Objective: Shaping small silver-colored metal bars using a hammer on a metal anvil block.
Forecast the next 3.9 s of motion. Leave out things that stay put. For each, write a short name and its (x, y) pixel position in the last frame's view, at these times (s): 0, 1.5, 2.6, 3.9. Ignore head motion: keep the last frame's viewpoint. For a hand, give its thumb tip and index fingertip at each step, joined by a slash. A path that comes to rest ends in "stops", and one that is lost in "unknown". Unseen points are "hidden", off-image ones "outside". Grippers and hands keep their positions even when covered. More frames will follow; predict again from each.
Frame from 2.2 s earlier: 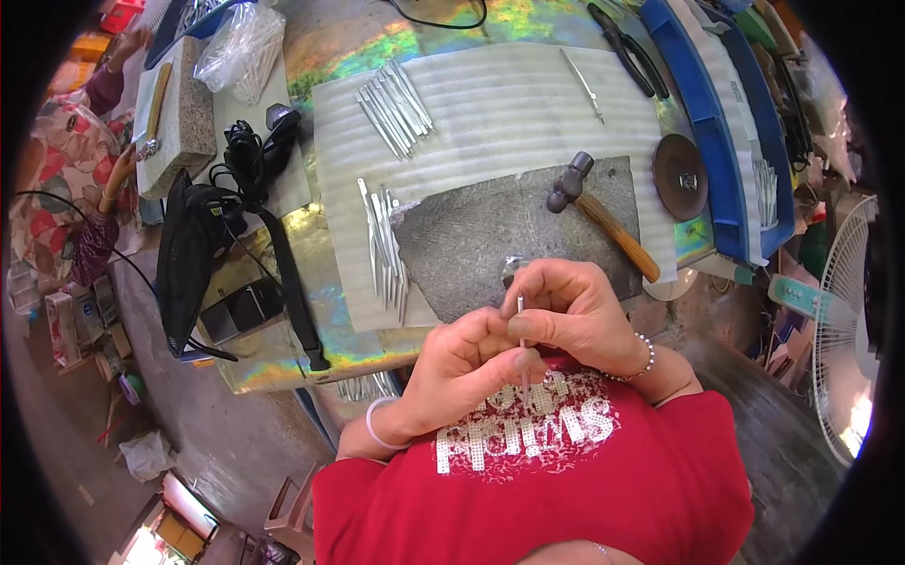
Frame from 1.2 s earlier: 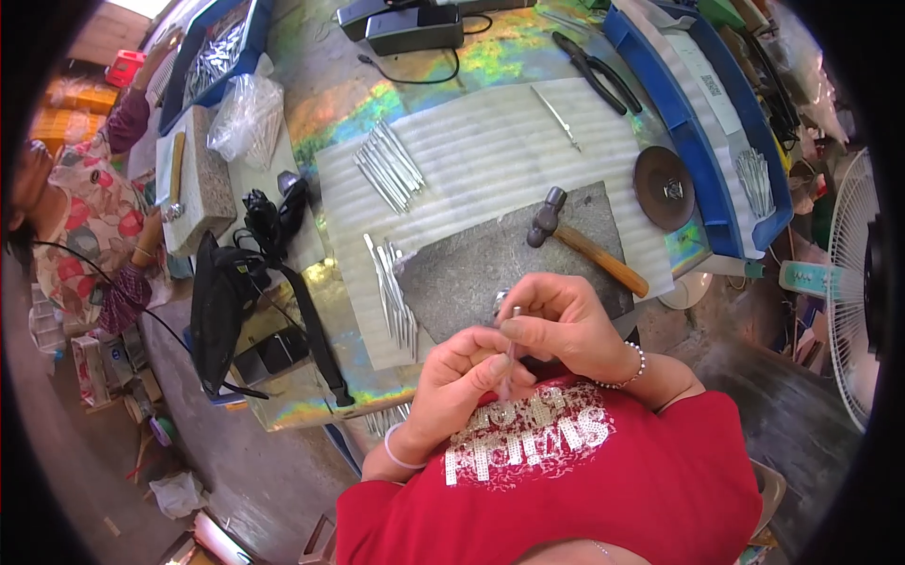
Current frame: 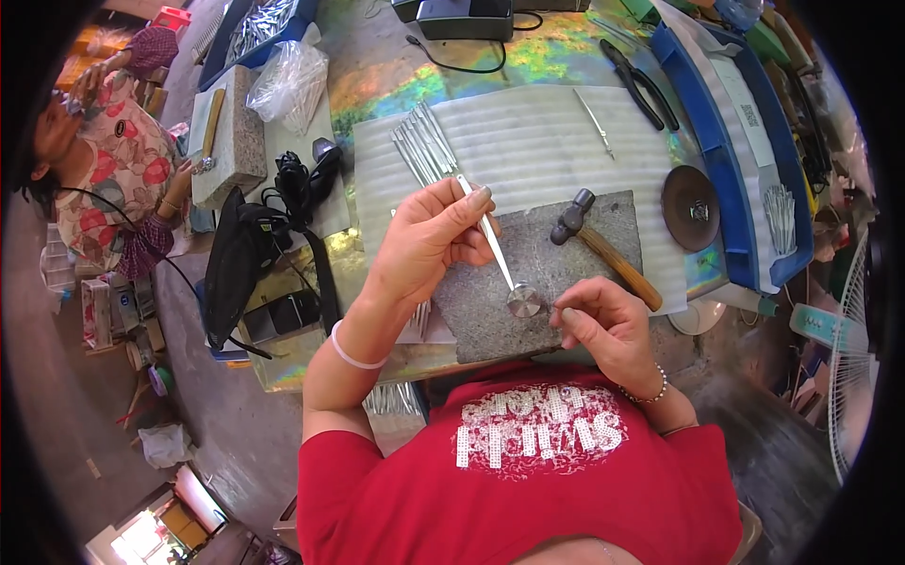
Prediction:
ball-peen hammer with wooden handle: (602, 249) (599, 242) (694, 197) (733, 208)
left hand: (474, 191)/(485, 207) (380, 242)/(365, 214) (464, 317)/(473, 304) (469, 329)/(465, 320)
right hand: (567, 317)/(559, 305) (618, 269)/(613, 230) (693, 213)/(699, 213) (710, 213)/(713, 205)

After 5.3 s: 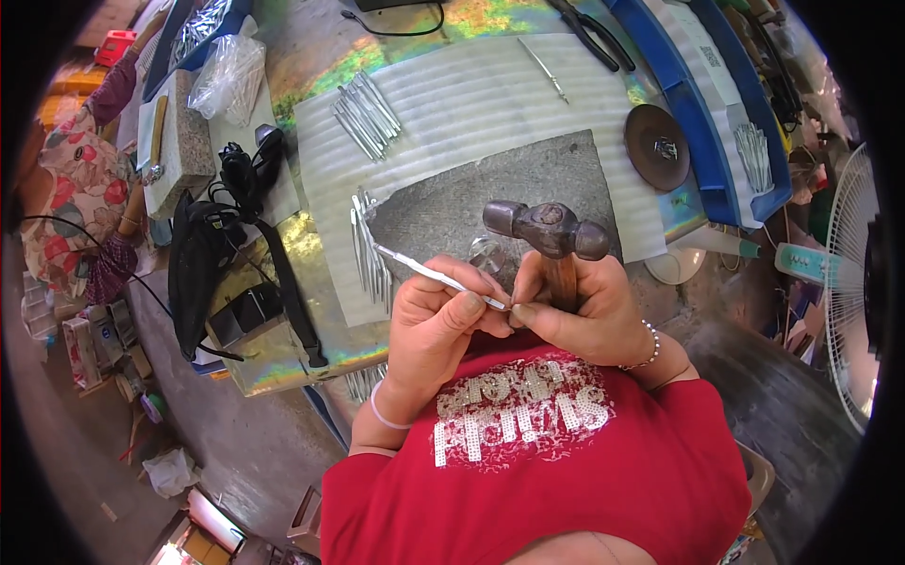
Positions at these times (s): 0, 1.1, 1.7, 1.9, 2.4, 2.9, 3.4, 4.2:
ball-peen hammer with wooden handle: (559, 261) (533, 237) (556, 226) (555, 233) (553, 232) (557, 237) (507, 309) (561, 236)
slim silver metal bar: (441, 278) (420, 266) (433, 272) (435, 272) (437, 271) (441, 271) (479, 246) (543, 204)
left hand: (469, 298)/(479, 285) (465, 269)/(466, 264) (469, 266)/(473, 260) (469, 266)/(474, 261) (473, 266)/(477, 262) (473, 266)/(476, 264) (492, 293)/(493, 276) (529, 234)/(515, 229)
right hand: (529, 312)/(519, 295) (525, 267)/(522, 227) (554, 261)/(547, 212) (555, 268)/(546, 216) (555, 268)/(546, 215) (559, 276)/(550, 219) (505, 330)/(499, 282) (518, 244)/(546, 240)

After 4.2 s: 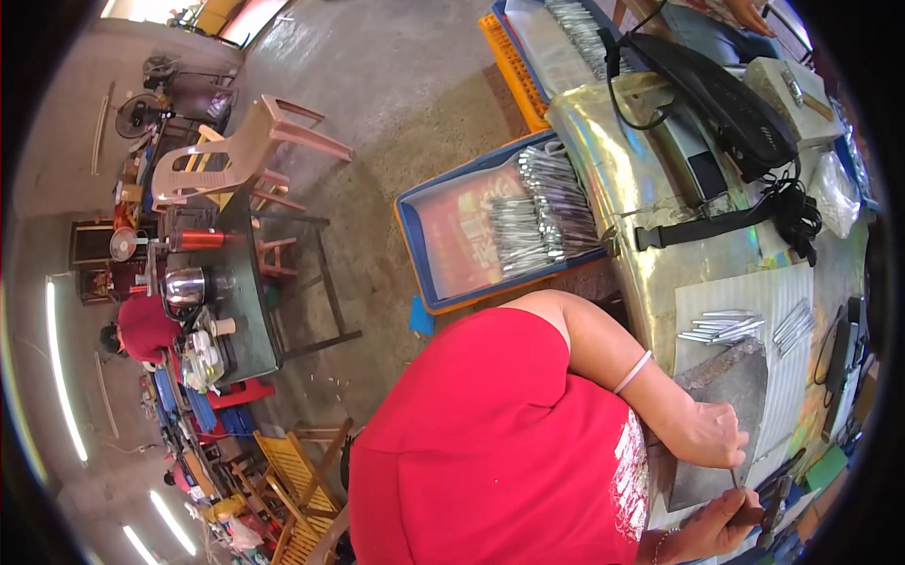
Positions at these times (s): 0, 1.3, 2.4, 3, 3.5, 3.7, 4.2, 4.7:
ball-peen hammer with wooden handle: (756, 516) (716, 529) (714, 536) (722, 468) (716, 475) stops
slim silver metal bar: (733, 473) (699, 456) (706, 451) (764, 412) (739, 419) (733, 410) (710, 463) (701, 480)
pointed silver metal bar with screw: (775, 452) (775, 452) (775, 452) (775, 452) (776, 442) (782, 445) (697, 511) (717, 503)
left hand: (713, 460)/(717, 449) (704, 441)/(712, 450) (712, 439)/(717, 449) (758, 428)/(746, 438) (730, 430)/(735, 431) (724, 424)/(722, 429) (704, 464)/(714, 466) (691, 480)/(701, 479)
right hand: (749, 486)/(737, 494) (688, 536)/(725, 527) (684, 553)/(726, 541) (696, 482)/(727, 476) (770, 449)/(774, 452) (776, 453)/(778, 451) (704, 511)/(701, 508) (711, 499)/(721, 500)

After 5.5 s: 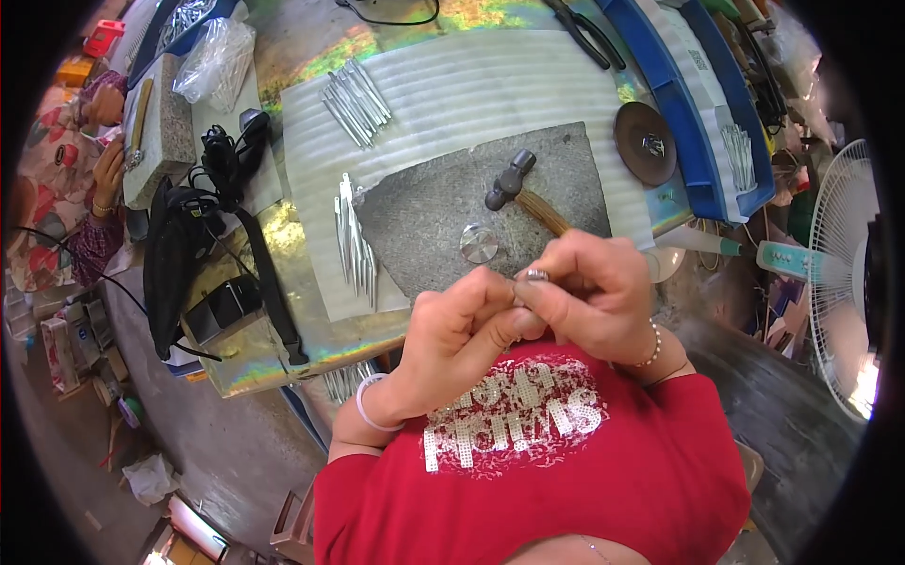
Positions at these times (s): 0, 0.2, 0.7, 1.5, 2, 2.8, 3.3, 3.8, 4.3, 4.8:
ball-peen hammer with wooden handle: (542, 212) (542, 212) (542, 212) (542, 212) (542, 211) (567, 227) (525, 264) (610, 319) (588, 317) (596, 253)
slim silver metal bar: (519, 282) (516, 315) (515, 315) (428, 277) (432, 245) (427, 244) (488, 274) (492, 263) (492, 258) (416, 244)
pointed silver metal bar with screw: (537, 280) (523, 308) (523, 308) (555, 81) (543, 77) stops
left hand: (528, 316)/(517, 311) (526, 311)/(514, 306) (534, 286)/(525, 284) (448, 276)/(441, 265) (462, 253)/(465, 244) (460, 245)/(463, 245) (490, 276)/(487, 255) (477, 262)/(488, 252) (486, 263)/(489, 255) (467, 261)/(473, 254)
right hand: (529, 290)/(537, 285) (524, 258)/(537, 268) (522, 223)/(534, 244) (530, 48)/(538, 44) (576, 251)/(570, 208) (571, 262)/(573, 224) (524, 322)/(517, 272) (613, 349)/(608, 293) (607, 356)/(598, 298) (612, 293)/(612, 233)

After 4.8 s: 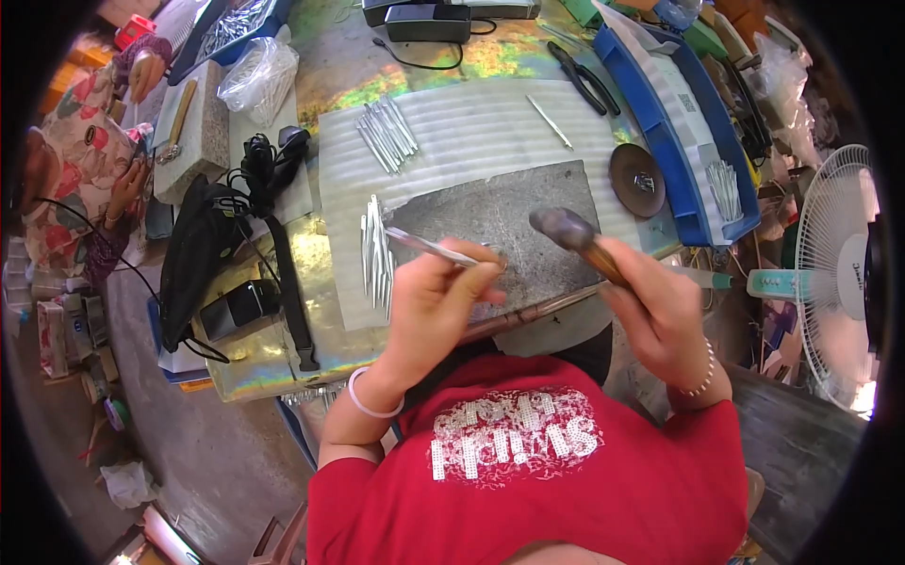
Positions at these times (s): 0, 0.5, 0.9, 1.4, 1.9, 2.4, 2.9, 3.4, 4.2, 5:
ball-peen hammer with wooden handle: (594, 254) (551, 219) stops
slim silver metal bar: (441, 251) (411, 240) (429, 295) (505, 289) (515, 309) (519, 307) (521, 335) (521, 336) (526, 346) (471, 284)
pointed silver metal bar with screw: (549, 121) (549, 121) (547, 113) (550, 296) (532, 300) (534, 303) (531, 328) (533, 323) (537, 334) (616, 190)
left hand: (485, 269)/(490, 263) (433, 250)/(432, 222) (447, 298)/(448, 272) (509, 295)/(510, 263) (514, 320)/(512, 305) (521, 325)/(515, 314) (529, 318)/(517, 314) (544, 305)/(521, 307) (541, 312)/(525, 314) (486, 295)/(468, 268)
right hand: (608, 295)/(606, 238) (563, 202)/(561, 173) (543, 107)/(545, 96) (555, 274)/(545, 266) (533, 307)/(531, 293) (529, 315)/(533, 299) (530, 275)/(542, 285) (535, 265)/(543, 279) (538, 274)/(545, 289) (604, 128)/(596, 142)

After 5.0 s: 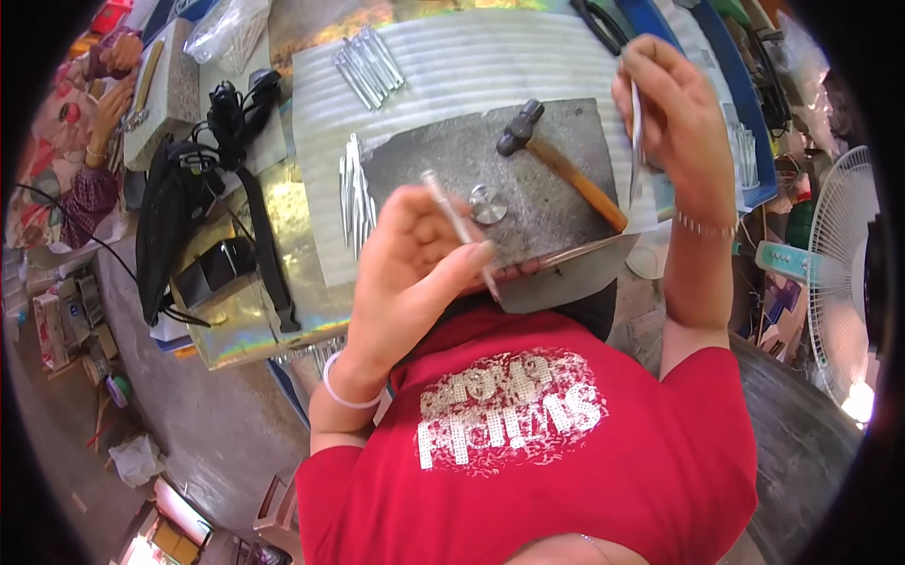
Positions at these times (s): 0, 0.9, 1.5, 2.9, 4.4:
ball-peen hammer with wooden handle: (560, 165) (560, 165) (562, 164) (614, 179) (542, 218)
slim silver metal bar: (462, 236) (431, 202) (439, 203) (441, 209) (511, 241)
pointed silver metal bar with screw: (636, 134) (574, 62) stops
left hand: (480, 249)/(458, 217) (468, 213)/(464, 206) (467, 205)/(467, 202) (468, 205)/(472, 203) (500, 247)/(500, 221)
right hand: (626, 61)/(615, 76) (572, 197)/(578, 147) (586, 207)/(588, 165) (608, 236)/(587, 196) (546, 268)/(543, 213)

